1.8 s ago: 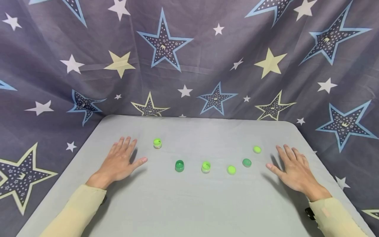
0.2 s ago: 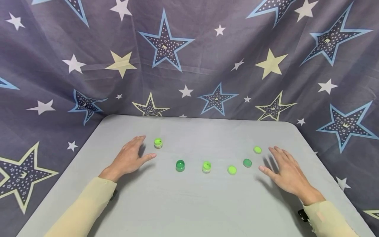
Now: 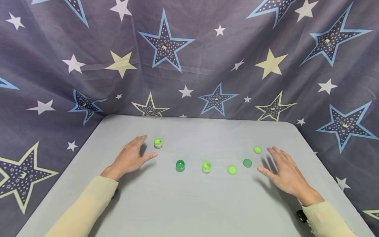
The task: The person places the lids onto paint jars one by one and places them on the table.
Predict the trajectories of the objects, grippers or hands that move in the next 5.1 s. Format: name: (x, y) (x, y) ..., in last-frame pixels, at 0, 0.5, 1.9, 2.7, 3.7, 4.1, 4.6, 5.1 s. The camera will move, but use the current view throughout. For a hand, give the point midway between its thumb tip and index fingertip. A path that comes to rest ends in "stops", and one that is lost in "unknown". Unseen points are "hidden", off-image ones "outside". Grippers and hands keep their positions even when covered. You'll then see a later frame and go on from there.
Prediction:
lime green paint jar: (158, 144) (158, 144) (158, 144) (158, 143) (157, 145) (157, 148) (160, 154) (163, 158)
left hand: (147, 144) (148, 143) (155, 141) (156, 143) (156, 147) (156, 150) (159, 155) (161, 160)
right hand: (258, 157) (256, 158) (248, 160) (246, 161) (240, 164) (239, 164) (237, 163) (234, 163)

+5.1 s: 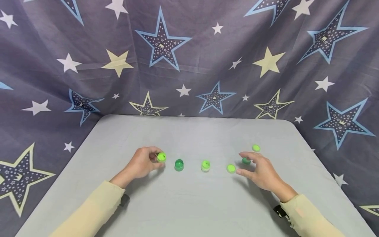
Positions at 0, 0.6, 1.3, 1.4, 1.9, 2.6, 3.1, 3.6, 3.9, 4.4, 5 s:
lime green paint jar: (161, 157) (165, 163) (169, 166) (169, 166) (170, 168) (170, 168) (171, 169) (174, 171) (176, 173) (179, 176) (184, 179)
lime green jar lid: (232, 169) (232, 169) (232, 169) (232, 169) (231, 168) (231, 169) (231, 168) (230, 168) (228, 169) (226, 170) (224, 171)
left hand: (159, 160) (163, 165) (167, 169) (167, 169) (168, 170) (169, 171) (169, 172) (172, 174) (174, 176) (177, 178) (182, 181)
right hand: (233, 161) (229, 164) (227, 167) (227, 167) (226, 168) (226, 169) (226, 167) (225, 168) (223, 168) (221, 170) (218, 171)

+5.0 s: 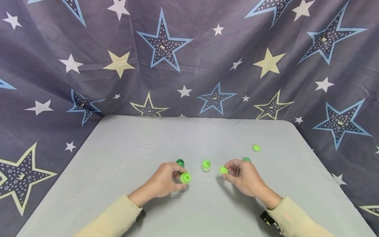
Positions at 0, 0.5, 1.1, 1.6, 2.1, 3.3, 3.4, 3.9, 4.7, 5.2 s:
lime green paint jar: (185, 178) (187, 179) (191, 179) (194, 180) stops
lime green jar lid: (224, 170) (220, 172) (216, 174) (211, 175) (207, 177) (203, 181) stops
left hand: (182, 181) (185, 182) (188, 181) (192, 182) (192, 183) stops
right hand: (219, 171) (215, 173) (211, 175) (207, 176) (202, 178) (198, 182) stops

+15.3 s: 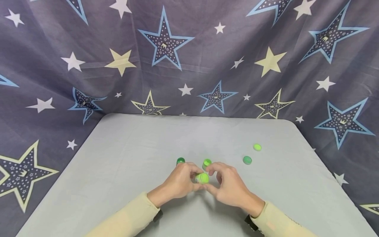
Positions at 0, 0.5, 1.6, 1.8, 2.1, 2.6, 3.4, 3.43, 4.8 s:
lime green paint jar: (200, 178) (199, 178) (198, 176) (197, 174) (190, 169) (182, 160) (170, 148) (169, 148) (161, 143)
lime green jar lid: (204, 178) (203, 178) (201, 175) (199, 173) (193, 167) (183, 157) (171, 145) (170, 145) (162, 140)
left hand: (200, 182) (199, 181) (196, 178) (194, 176) (189, 171) (180, 161) (168, 148) (168, 147) (158, 142)
right hand: (198, 178) (198, 179) (202, 172) (204, 171) (207, 170) (211, 172) (217, 173) (217, 173) (223, 171)

